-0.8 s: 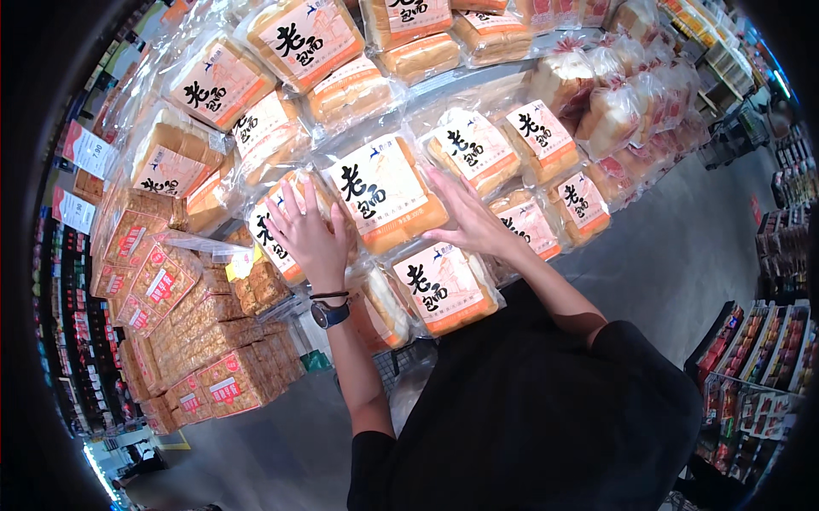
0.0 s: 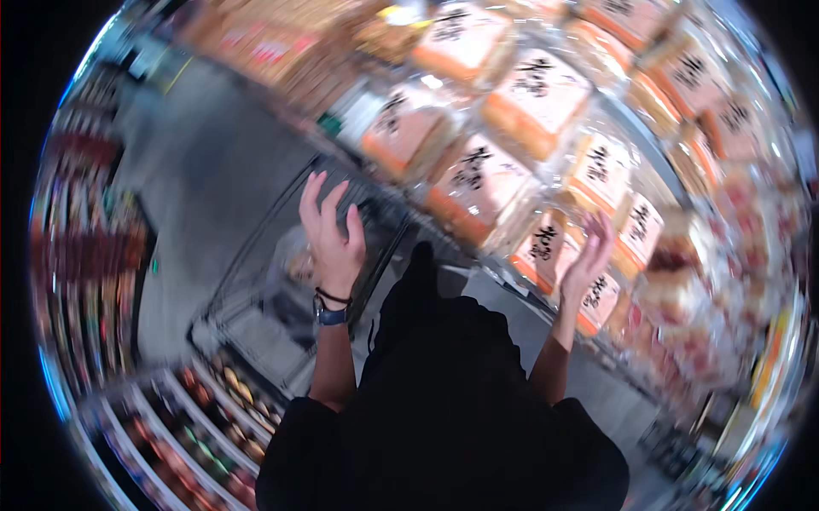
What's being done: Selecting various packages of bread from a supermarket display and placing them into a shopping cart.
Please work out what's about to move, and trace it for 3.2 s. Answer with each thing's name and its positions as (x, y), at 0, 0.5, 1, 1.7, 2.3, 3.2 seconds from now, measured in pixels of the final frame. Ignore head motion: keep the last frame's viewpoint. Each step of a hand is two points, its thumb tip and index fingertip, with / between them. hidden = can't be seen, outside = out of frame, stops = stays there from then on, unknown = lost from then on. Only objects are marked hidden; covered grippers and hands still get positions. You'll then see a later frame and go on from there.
bread package with orange and white label: (302, 264) (302, 264) (300, 274) (304, 270) (279, 310) (420, 303)
left hand: (348, 208)/(345, 186) (316, 336)/(306, 325) (321, 295)/(313, 284) (330, 284)/(327, 284) (261, 323)/(255, 328) (354, 337)/(372, 332)
right hand: (594, 234)/(600, 214) (546, 291)/(540, 277) (442, 294)/(435, 289) (381, 337)/(378, 331) (355, 346)/(351, 339) (511, 328)/(478, 315)

